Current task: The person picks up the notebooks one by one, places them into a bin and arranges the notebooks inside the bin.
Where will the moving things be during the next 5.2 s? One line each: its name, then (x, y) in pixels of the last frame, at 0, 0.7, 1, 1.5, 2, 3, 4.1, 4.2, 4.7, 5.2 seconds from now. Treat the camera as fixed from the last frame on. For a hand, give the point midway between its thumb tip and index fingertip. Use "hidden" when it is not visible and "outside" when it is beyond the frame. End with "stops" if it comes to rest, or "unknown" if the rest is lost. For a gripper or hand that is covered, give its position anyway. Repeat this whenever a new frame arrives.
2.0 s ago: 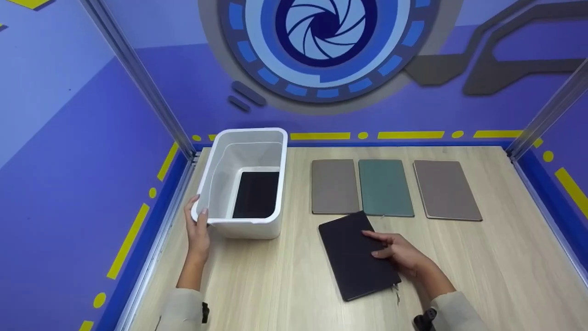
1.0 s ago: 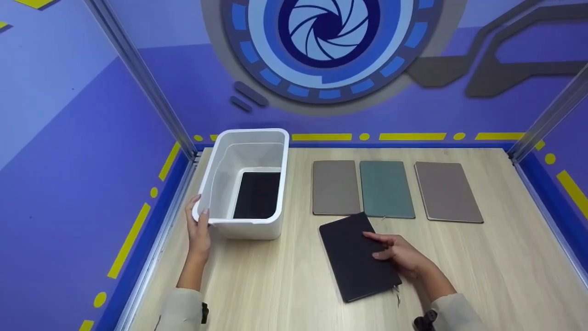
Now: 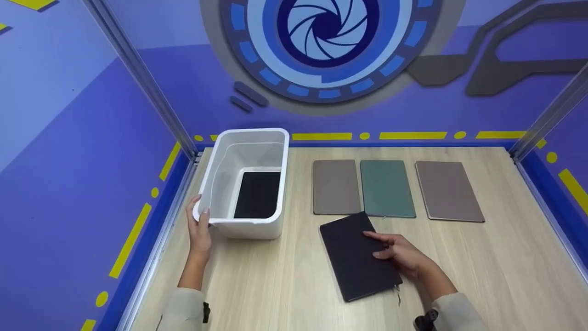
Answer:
black notebook: (360, 257) (359, 257) (359, 257) (360, 256) (360, 256) (362, 254) (357, 234) (356, 232) (352, 226) (346, 212)
right hand: (370, 245) (370, 245) (370, 245) (370, 245) (370, 245) (372, 242) (371, 225) (370, 223) (366, 217) (363, 204)

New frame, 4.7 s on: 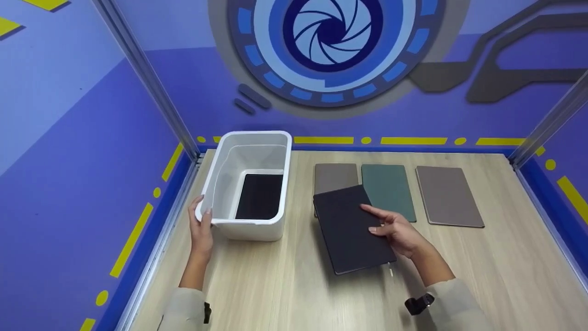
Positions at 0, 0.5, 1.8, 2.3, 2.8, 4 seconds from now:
black notebook: (353, 229) (348, 215) (325, 199) (315, 192) (308, 187) (269, 169)
right hand: (367, 220) (364, 208) (342, 192) (333, 185) (324, 181) (290, 166)

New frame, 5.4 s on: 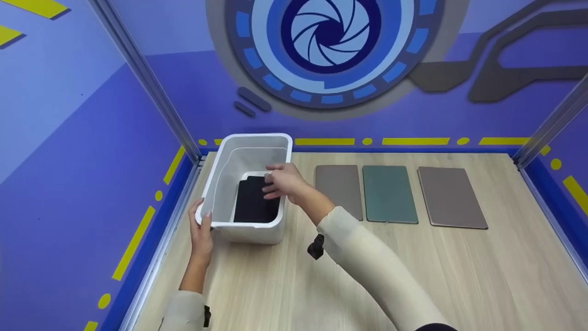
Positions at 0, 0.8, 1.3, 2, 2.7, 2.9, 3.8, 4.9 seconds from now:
right hand: (269, 177) (269, 175) (287, 172) (318, 175) (350, 171) (360, 173) (419, 181) (470, 205)

